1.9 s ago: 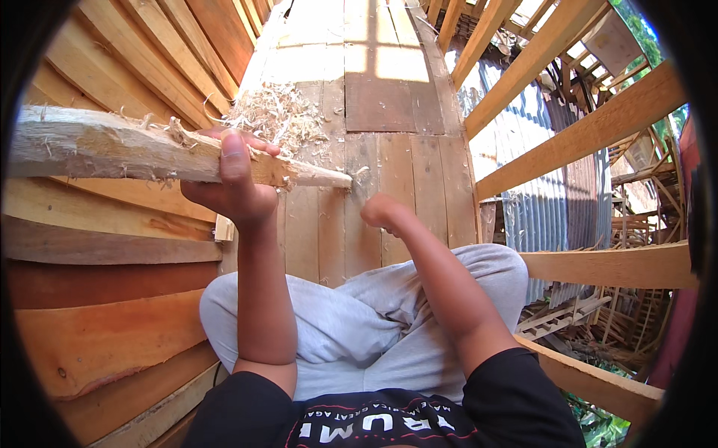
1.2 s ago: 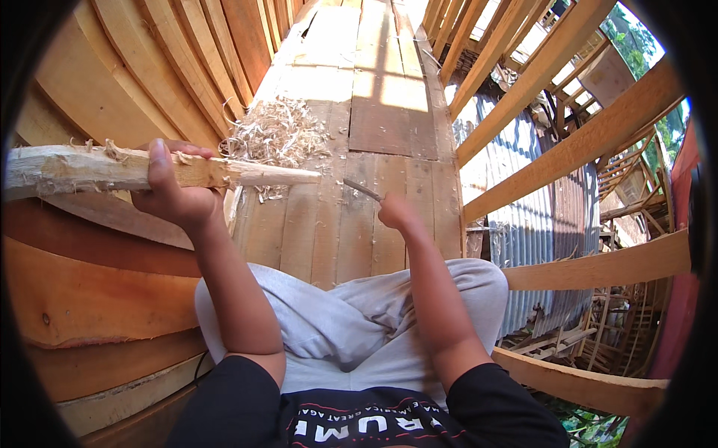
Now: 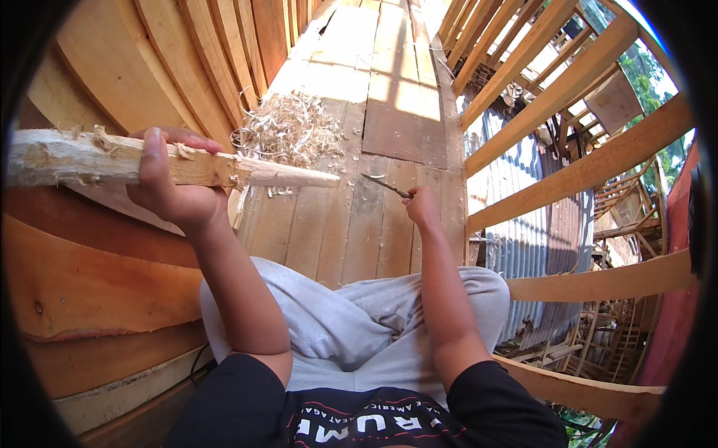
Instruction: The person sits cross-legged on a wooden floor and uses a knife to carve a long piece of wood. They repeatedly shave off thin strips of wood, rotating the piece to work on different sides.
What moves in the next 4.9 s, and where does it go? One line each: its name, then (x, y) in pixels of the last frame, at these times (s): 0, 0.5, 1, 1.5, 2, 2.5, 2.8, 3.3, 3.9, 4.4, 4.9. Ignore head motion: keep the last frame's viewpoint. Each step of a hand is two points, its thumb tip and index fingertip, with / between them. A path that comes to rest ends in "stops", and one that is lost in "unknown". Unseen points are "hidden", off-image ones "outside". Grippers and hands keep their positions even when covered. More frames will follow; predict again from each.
long tapered wooden stick: (126, 160) (133, 151) (127, 152) (123, 147) (116, 148) (141, 131) (158, 118) (157, 82) (115, 128) (187, 51) (145, 162)
carving knife: (392, 188) (418, 184) (407, 226) (409, 215) (410, 183) (400, 188) (359, 201) (353, 210) (346, 209) (354, 206) (356, 186)
left hand: (150, 139)/(167, 132) (159, 132)/(174, 129) (153, 131)/(172, 129) (148, 128)/(169, 127) (143, 129)/(169, 133) (174, 115)/(191, 126) (204, 116)/(206, 111) (240, 118)/(236, 124) (187, 137)/(178, 126) (244, 82)/(233, 79) (206, 157)/(199, 153)
right hand: (406, 201)/(410, 196) (400, 203)/(405, 209) (423, 224)/(418, 220) (432, 219)/(431, 212) (418, 215)/(419, 209) (392, 209)/(400, 194) (368, 221)/(367, 219) (363, 218)/(362, 215) (359, 219)/(359, 215) (364, 221)/(363, 220) (361, 202)/(365, 204)

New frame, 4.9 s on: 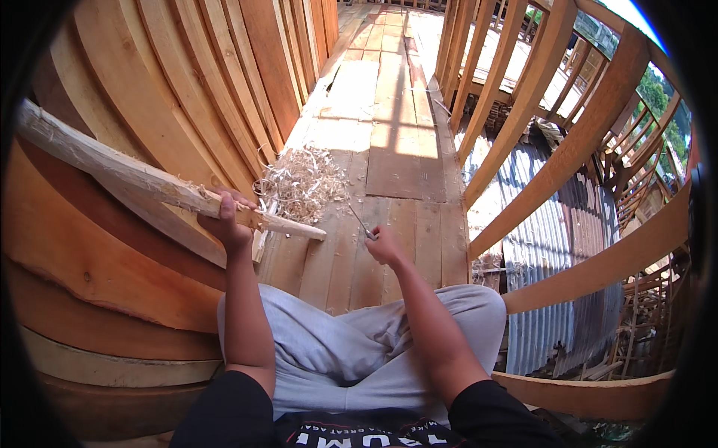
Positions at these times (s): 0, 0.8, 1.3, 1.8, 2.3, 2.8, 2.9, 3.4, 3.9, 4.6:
long tapered wooden stick: (185, 195) (182, 209) (189, 209) (201, 197) (202, 198) (214, 197) (211, 197) (220, 193) (220, 190) (215, 193)
carving knife: (362, 224) (377, 222) (369, 223) (331, 237) (310, 231) (310, 228) (308, 229) (326, 234) stops
left hand: (228, 194)/(224, 192) (198, 207)/(203, 199) (205, 206)/(213, 195) (223, 188)/(229, 190) (221, 185)/(233, 195) (238, 185)/(239, 188) (230, 187)/(233, 186) (231, 197)/(236, 181) (226, 198)/(234, 180) (224, 197)/(234, 183)
right hand: (367, 238)/(372, 240) (394, 237)/(392, 226) (376, 232)/(377, 233) (328, 244)/(334, 255) (317, 237)/(325, 255) (316, 232)/(323, 252) (316, 236)/(322, 255) (328, 238)/(329, 256) stops

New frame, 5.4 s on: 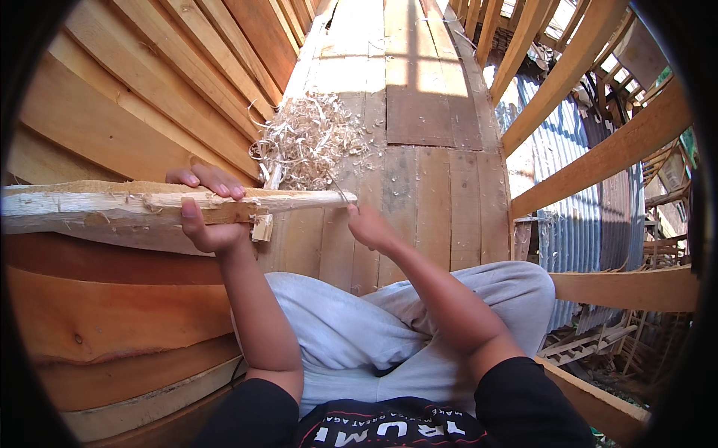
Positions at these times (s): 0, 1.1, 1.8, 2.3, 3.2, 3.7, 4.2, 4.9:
long tapered wooden stick: (166, 205) (175, 200) (176, 196) (176, 195) (175, 192) (164, 187) (173, 190) (179, 194)
carving knife: (342, 196) (359, 199) (356, 198) (356, 198) (357, 198) (321, 181) (316, 188) (342, 188)
left hand: (187, 199)/(197, 176) (201, 221)/(209, 179) (191, 209)/(206, 174) (195, 206)/(206, 171) (192, 201)/(206, 171) (185, 160)/(185, 167) (202, 155)/(189, 164) (209, 178)/(202, 159)
right hand: (350, 201)/(354, 219) (364, 209)/(371, 227) (364, 212)/(369, 223) (364, 211)/(370, 222) (364, 211)/(371, 222) (334, 199)/(337, 213) (332, 199)/(336, 214) (353, 198)/(360, 218)

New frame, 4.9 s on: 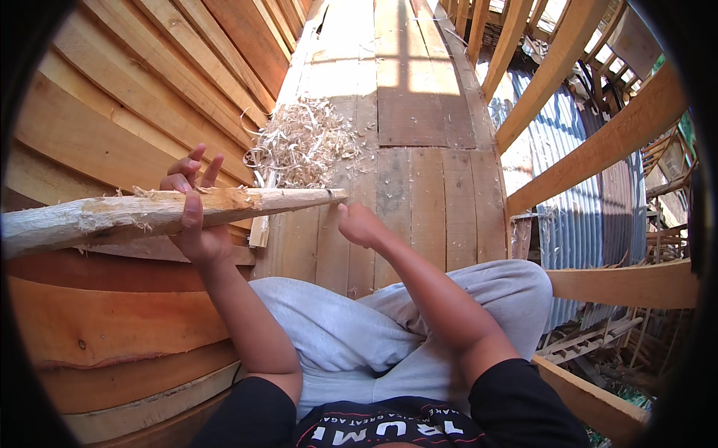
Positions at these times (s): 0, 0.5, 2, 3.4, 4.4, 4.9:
long tapered wooden stick: (166, 212) (162, 196) (159, 202) (159, 191) (151, 192) (148, 193)
carving knife: (330, 194) (334, 196) (306, 196) (358, 205) (319, 180) (319, 184)
left hand: (192, 195)/(186, 177) (181, 187)/(180, 162) (204, 191)/(200, 176) (216, 190)/(211, 172) (205, 190)/(203, 172) (227, 189)/(221, 173)
right hand: (341, 204)/(349, 223) (343, 202)/(353, 220) (320, 207)/(327, 219) (357, 211)/(362, 222) (336, 202)/(343, 216) (334, 205)/(340, 215)

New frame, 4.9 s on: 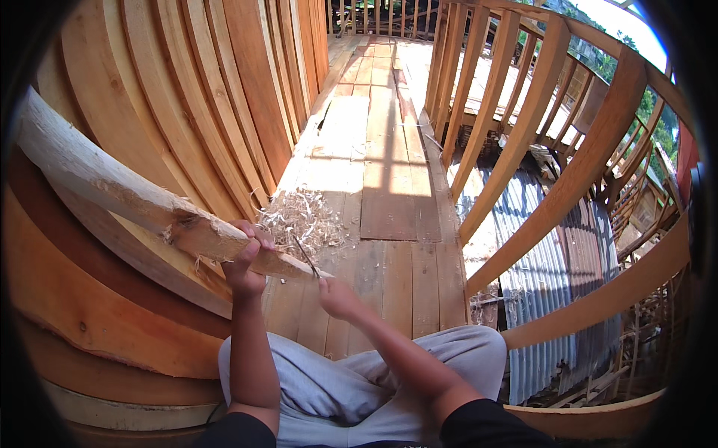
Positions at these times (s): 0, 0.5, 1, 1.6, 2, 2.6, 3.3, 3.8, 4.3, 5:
long tapered wooden stick: (191, 230) (205, 218) (208, 233) (209, 245) (205, 249) (205, 248) (194, 255) (199, 250) (196, 251) (204, 253)
carving knife: (310, 262) (318, 262) (304, 263) (309, 271) (302, 266) (331, 268) (310, 258) (311, 256) (317, 274) (320, 263)
left hand: (256, 245)/(250, 233) (266, 245)/(258, 233) (270, 259)/(263, 249) (279, 276)/(272, 260) (272, 273)/(265, 259) (270, 273)/(265, 255) (265, 276)/(260, 259) (259, 266)/(253, 249) (241, 263)/(237, 245) (244, 265)/(239, 248)

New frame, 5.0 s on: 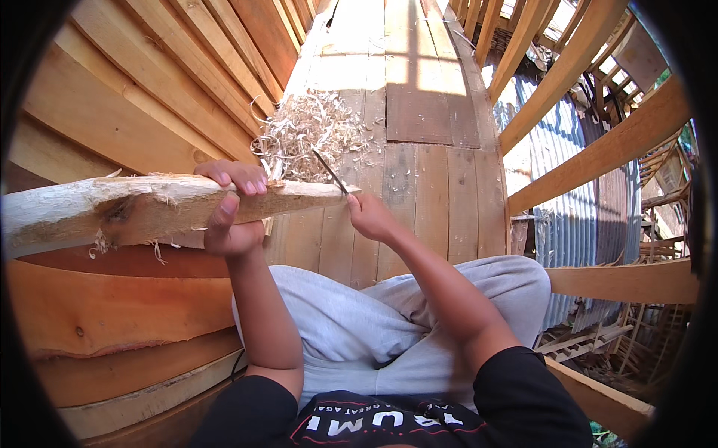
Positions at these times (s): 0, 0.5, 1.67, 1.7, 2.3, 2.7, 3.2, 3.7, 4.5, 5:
long tapered wooden stick: (174, 205) (167, 210) (174, 202) (173, 204) (164, 199) (181, 175) (184, 187) (183, 188) (183, 192) (174, 191)
carving knife: (334, 177) (331, 194) (321, 180) (323, 193) (332, 191) (319, 188) (314, 187) (322, 189) (306, 188) (313, 190)
left hand: (227, 208)/(220, 185) (216, 209)/(211, 185) (201, 204)/(197, 180) (200, 205)/(196, 182) (197, 193)/(193, 175) (230, 170)/(221, 151) (237, 177)/(227, 158) (229, 177)/(221, 159) (234, 187)/(223, 164) (214, 188)/(209, 167)
right hand: (344, 201)/(351, 215) (337, 203)/(344, 214) (336, 203)/(340, 222) (331, 204)/(336, 222) (336, 211)/(342, 221) (324, 195)/(330, 209) (323, 198)/(329, 212) (330, 200)/(336, 213) stops

